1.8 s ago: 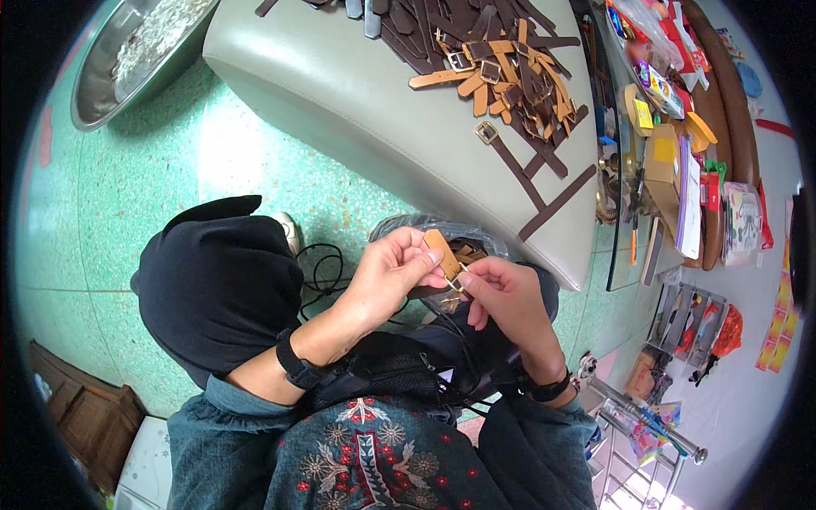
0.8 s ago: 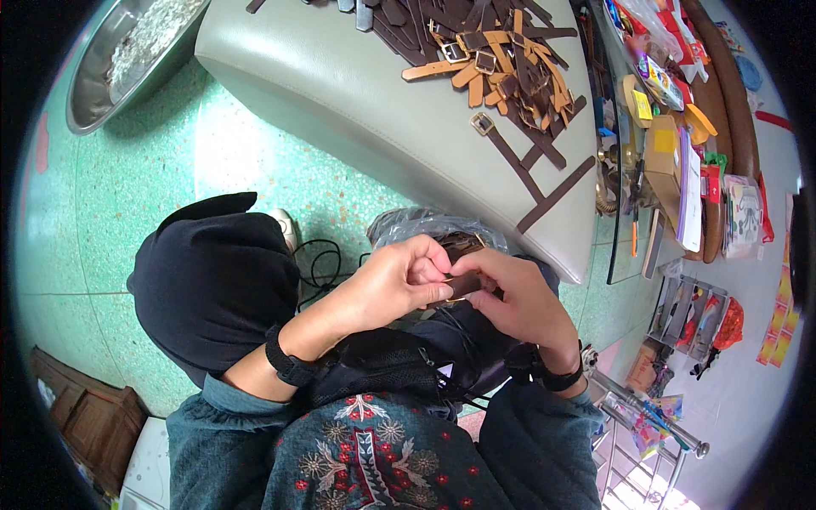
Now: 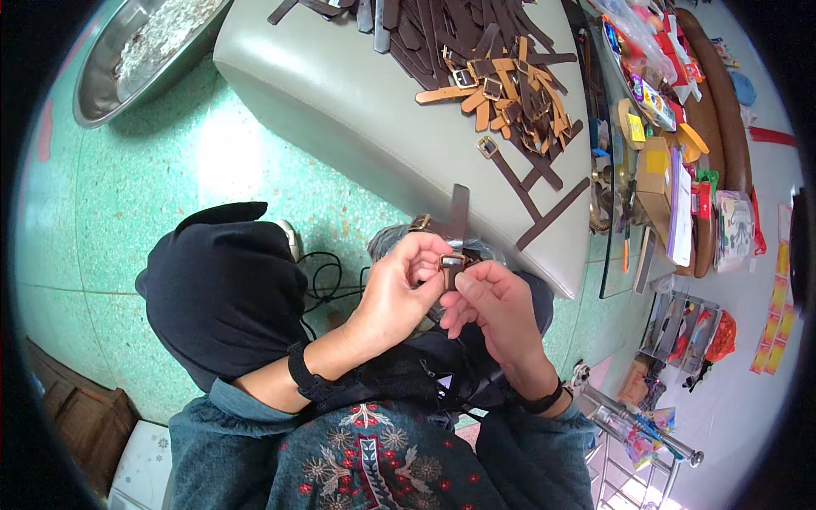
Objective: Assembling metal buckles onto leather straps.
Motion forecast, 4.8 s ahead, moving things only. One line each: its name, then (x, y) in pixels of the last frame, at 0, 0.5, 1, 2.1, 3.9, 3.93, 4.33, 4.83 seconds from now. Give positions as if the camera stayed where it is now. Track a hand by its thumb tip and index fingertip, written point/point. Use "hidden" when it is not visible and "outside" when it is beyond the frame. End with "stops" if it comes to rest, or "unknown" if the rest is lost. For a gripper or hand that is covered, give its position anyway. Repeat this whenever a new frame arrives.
brown leather strap assembly with buckles: (455, 249) (452, 247) (465, 254) (465, 266) hidden hidden hidden hidden
long H-shaped brown strap with buckle: (523, 194) (523, 194) (523, 194) (523, 194) (523, 194) (523, 194) (453, 221) (427, 203)
left hand: (444, 276)/(447, 250) (444, 275)/(437, 261) (449, 285)/(445, 270) (457, 292)/(449, 282) (412, 251)/(427, 228) (414, 247)/(428, 226) (453, 259)/(463, 225) (429, 211)/(441, 216)
right hand: (464, 276)/(457, 281) (466, 266)/(464, 270) (466, 270)/(480, 245) (482, 269)/(472, 262) (522, 221)/(535, 211) (523, 219)/(535, 208) (454, 230)/(458, 225) (446, 228)/(449, 236)

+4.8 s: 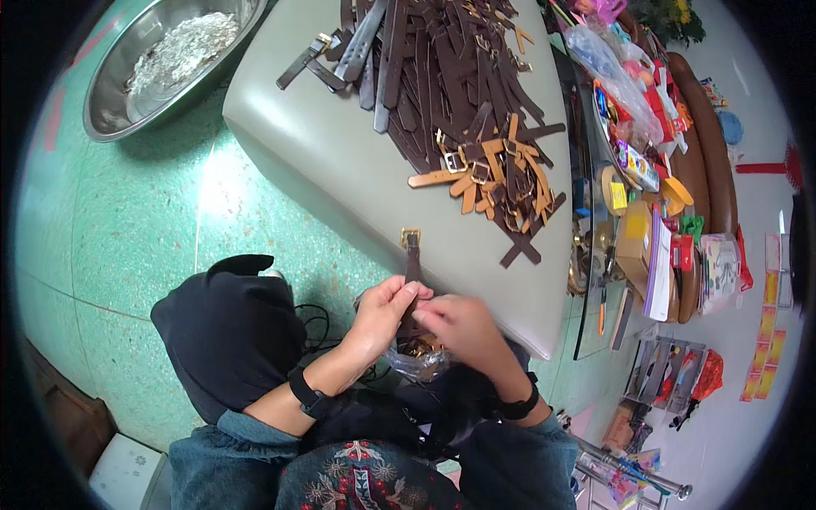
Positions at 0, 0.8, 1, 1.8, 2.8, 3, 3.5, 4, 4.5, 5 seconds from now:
long H-shaped brown strap with buckle: (412, 280) (405, 282) (403, 284) (435, 281) (433, 293) (425, 297) (426, 329) (436, 338) (433, 338) (422, 335)
short brown T-shaped strap with buckle: hidden (482, 207) (496, 229) (525, 292) (456, 307) (469, 303) (481, 311) (463, 329) stops
short tan-backed T-shaped strap with buckle: hidden (458, 181) (450, 203) (456, 234) stops
left hand: (414, 284)/(425, 288) (407, 294)/(420, 290) (406, 294)/(418, 290) (438, 273)/(452, 272) (439, 290)/(440, 303) (428, 284)/(441, 290) (431, 309)/(441, 316) (444, 330)/(444, 341) (440, 327)/(437, 339) (438, 328)/(430, 334)
right hand: (429, 301)/(431, 307) (496, 212)/(499, 207) (508, 243)/(506, 240) (530, 313)/(532, 302) (456, 314)/(452, 303) (471, 305)/(463, 303) (469, 313)/(462, 310) (470, 326)/(461, 329) (453, 329)/(448, 324) (477, 322)/(473, 319)

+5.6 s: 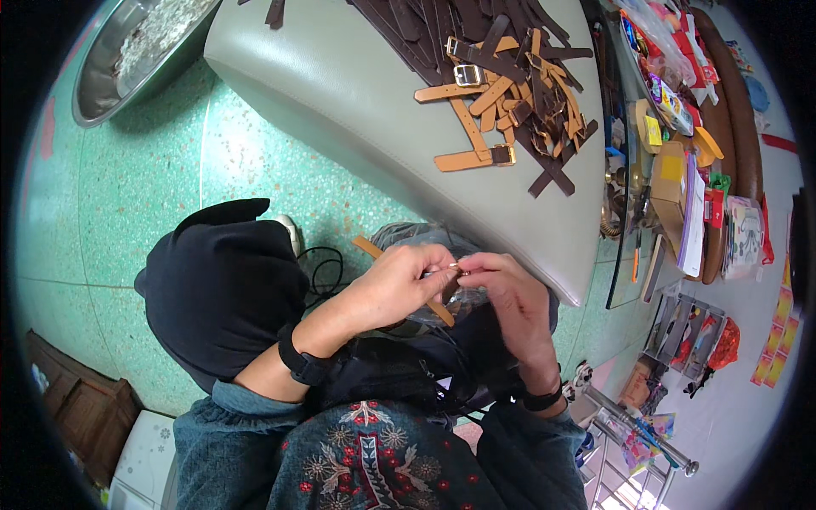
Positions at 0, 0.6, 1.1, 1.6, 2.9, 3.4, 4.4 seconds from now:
long H-shaped brown strap with buckle: (436, 280) (435, 261) (436, 252) (436, 257) (444, 250) (419, 245) (398, 231)
short brown T-shaped strap with buckle: (467, 275) (455, 275) (455, 274) (459, 270) (469, 297) (449, 299) (463, 300)
left hand: (453, 274)/(447, 280) (458, 295)/(446, 294) (447, 284)/(443, 281) (441, 276)/(439, 262) (451, 309)/(453, 302) (445, 290)/(441, 283) (384, 264)/(402, 260)
right hand: (474, 281)/(473, 275) (467, 281)/(463, 280) (460, 283)/(453, 275) (463, 279)/(461, 283) (483, 256)/(491, 248) (450, 307)/(447, 274) (474, 311)/(466, 304)

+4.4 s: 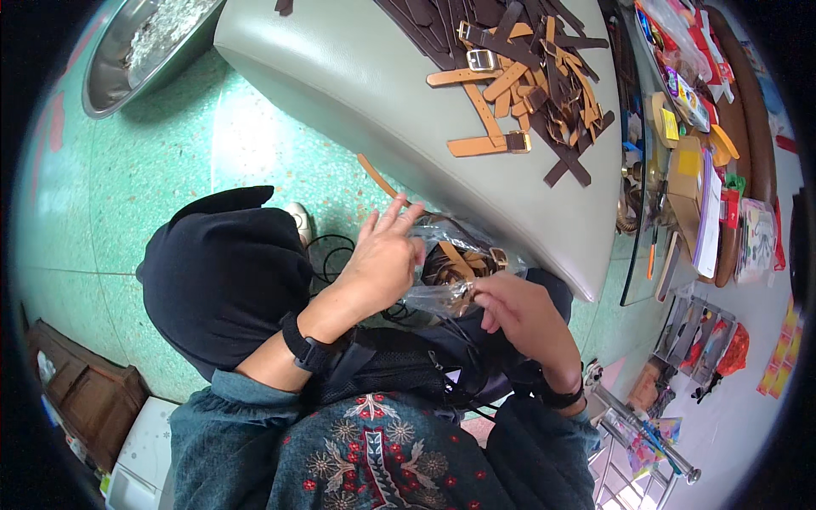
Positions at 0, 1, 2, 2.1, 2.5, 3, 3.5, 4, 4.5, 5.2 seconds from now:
long H-shaped brown strap with buckle: (411, 219) (461, 315) (462, 274) (461, 279) (447, 270) (461, 289) (447, 281) (459, 269) (456, 267) (473, 308)
short brown T-shaped strap with buckle: (474, 291) (532, 268) (495, 290) (493, 290) (476, 291) (484, 290) (474, 281) (478, 280) (478, 285) (485, 265)
left hand: (395, 252)/(414, 249) (446, 350)/(493, 323) (455, 274)/(457, 284) (457, 279)/(458, 290) (460, 287)/(454, 285) (465, 280)/(459, 300) (465, 281)/(457, 276) (448, 255)/(445, 258) (433, 248)/(436, 252) (461, 301)/(460, 291)
right hand: (485, 302)/(478, 295) (530, 289)/(523, 280) (501, 295)/(489, 290) (499, 293)/(487, 287) (469, 304)/(475, 279) (474, 310)/(482, 270) (463, 301)/(473, 275) (478, 284)/(480, 279) (480, 285)/(481, 282) (483, 300)/(482, 291)

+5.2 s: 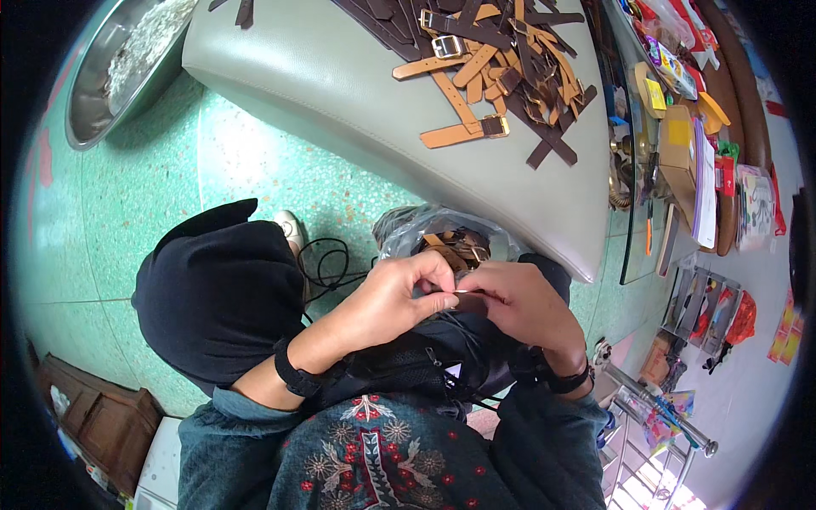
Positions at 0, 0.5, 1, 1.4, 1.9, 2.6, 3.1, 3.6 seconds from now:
long H-shaped brown strap with buckle: (464, 301) (451, 248) (441, 247) (432, 238) (435, 239) (464, 262) (442, 257) hidden
short brown T-shaped strap with buckle: (472, 255) (475, 237) (459, 228) (444, 214) (451, 222) (510, 231) (432, 222) hidden
left hand: (450, 295)/(449, 285) (445, 279)/(453, 256) (437, 268)/(435, 251) (430, 260)/(423, 248) (435, 268)/(431, 256) (441, 287)/(441, 280) (397, 256)/(391, 244) (417, 249)/(411, 240)
right hand: (474, 291)/(472, 282) (462, 282)/(452, 275) (456, 274)/(453, 279) (452, 258)/(452, 262) (463, 245)/(465, 231) (494, 245)/(489, 248) (447, 277)/(442, 268) (443, 287)/(443, 284)

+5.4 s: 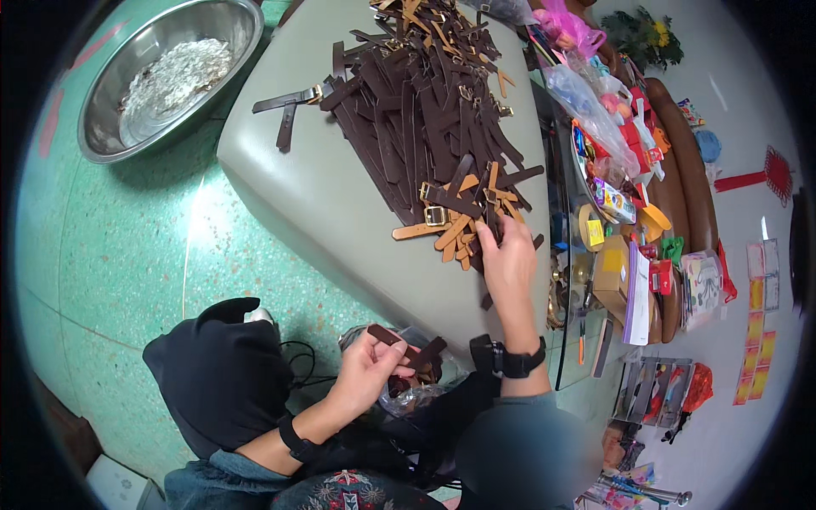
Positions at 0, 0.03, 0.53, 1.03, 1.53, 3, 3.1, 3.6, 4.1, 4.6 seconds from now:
short tan-backed T-shaped strap with buckle: (409, 352) (409, 351) (433, 311) (464, 329) (461, 330) (488, 334) (491, 336) (502, 336) (492, 349) (485, 369)
long dark brown strap with buckle: hidden hidden hidden hidden (375, 200) (434, 306) (433, 297) (413, 324) (416, 330) (414, 389)
long dark brown T-shaped strap with buckle: hidden hidden hidden hidden (403, 220) (458, 295) stops
left hand: (402, 346)/(403, 345) (400, 345)/(401, 344) (423, 307)/(425, 303) (358, 133)/(342, 139) (374, 193)/(366, 204) (444, 246)/(429, 244) (442, 246)/(436, 243) (424, 278)/(433, 274) (428, 299)/(441, 303) (422, 374)/(429, 378)
right hand: (489, 229)/(502, 223) (488, 228)/(501, 221) (444, 310)/(436, 305) (467, 329)/(461, 329) (463, 331)/(458, 330) (495, 336)/(489, 331) (497, 337)/(491, 332) (509, 338)/(504, 333) (488, 351)/(485, 343) (466, 373)/(460, 367)

